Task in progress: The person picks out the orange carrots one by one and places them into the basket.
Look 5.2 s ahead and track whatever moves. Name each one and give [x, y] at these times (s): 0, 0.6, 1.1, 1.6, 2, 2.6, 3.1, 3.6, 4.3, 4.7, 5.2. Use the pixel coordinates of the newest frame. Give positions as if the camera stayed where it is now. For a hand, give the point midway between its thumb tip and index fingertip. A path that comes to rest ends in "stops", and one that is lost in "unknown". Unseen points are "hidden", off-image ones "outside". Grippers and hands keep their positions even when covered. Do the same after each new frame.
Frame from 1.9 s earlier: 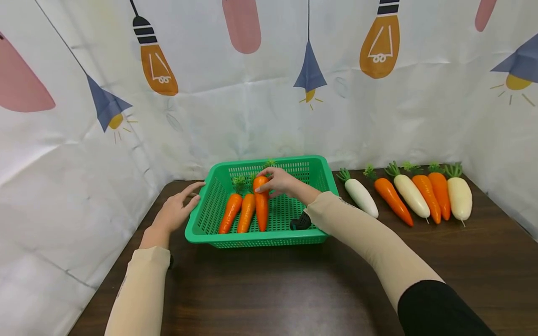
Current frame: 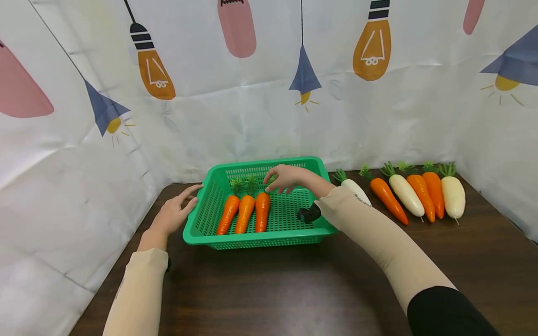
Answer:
orange carrot: [388, 199] [388, 199] [388, 199] [388, 199] [388, 199] [386, 199] [384, 199] [386, 192] [374, 176] [354, 176] [322, 173]
right hand: [256, 189] [276, 182] [323, 173] [358, 177] [372, 184] [373, 187] [371, 190] [377, 180] [368, 160] [348, 158] [317, 156]

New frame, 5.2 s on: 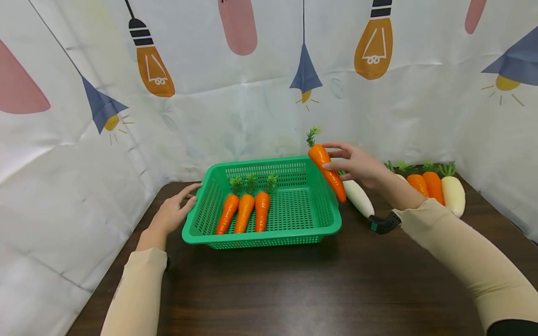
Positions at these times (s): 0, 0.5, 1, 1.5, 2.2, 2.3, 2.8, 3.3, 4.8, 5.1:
orange carrot: [327, 171] [302, 167] [285, 162] [280, 168] [276, 186] [276, 190] [279, 204] [275, 207] stops
right hand: [317, 155] [295, 151] [278, 148] [269, 152] [262, 173] [262, 177] [263, 193] [265, 197] [278, 174] [291, 173]

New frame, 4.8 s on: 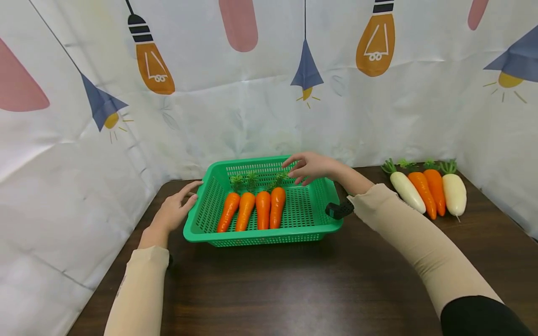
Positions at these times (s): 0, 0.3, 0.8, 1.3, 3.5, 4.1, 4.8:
orange carrot: [423, 193] [423, 193] [423, 193] [423, 193] hidden [407, 176] [370, 170]
right hand: [279, 172] [292, 171] [344, 164] [392, 160] unknown

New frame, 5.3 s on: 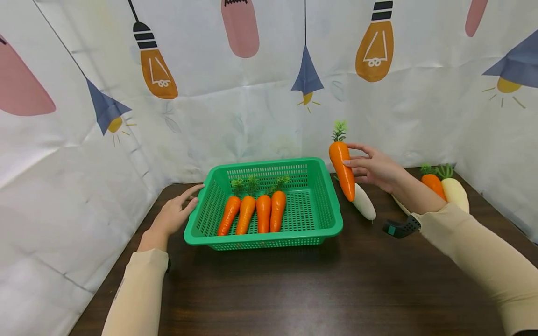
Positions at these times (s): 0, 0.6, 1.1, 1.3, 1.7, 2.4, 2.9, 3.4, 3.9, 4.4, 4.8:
orange carrot: [342, 168] [317, 167] [298, 161] [292, 161] [285, 165] [286, 183] [291, 198] [291, 207] stops
right hand: [340, 152] [313, 151] [295, 148] [289, 148] [280, 151] [275, 168] [278, 186] [281, 195] [281, 196] [286, 181] [308, 169]

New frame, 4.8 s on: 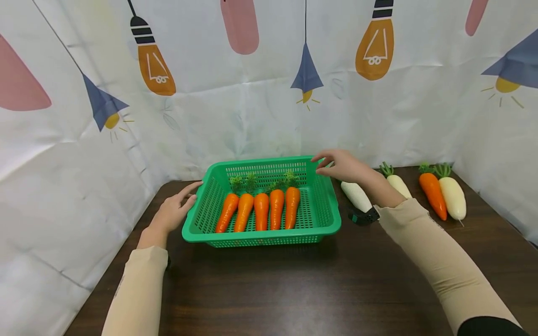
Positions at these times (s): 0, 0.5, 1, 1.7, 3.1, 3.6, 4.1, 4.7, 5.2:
orange carrot: [433, 194] [433, 194] [433, 194] [431, 194] [425, 186] [420, 172] [398, 169] [364, 165] [340, 161]
right hand: [307, 168] [349, 164] [395, 164] [425, 176] [424, 172] [420, 159] unknown

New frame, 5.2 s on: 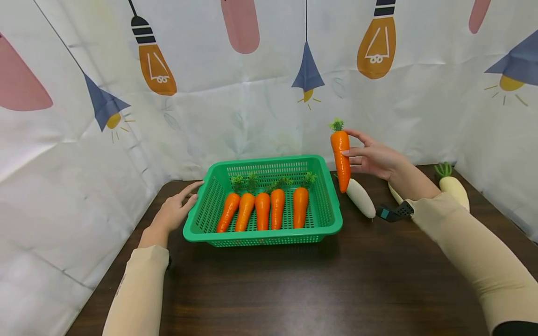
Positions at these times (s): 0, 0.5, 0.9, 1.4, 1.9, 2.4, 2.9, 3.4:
orange carrot: [341, 159] [318, 159] [303, 163] [289, 171] [288, 183] [287, 192] [290, 204] [290, 207]
right hand: [337, 140] [312, 143] [295, 147] [279, 155] [275, 169] [276, 178] [279, 191] [279, 196]

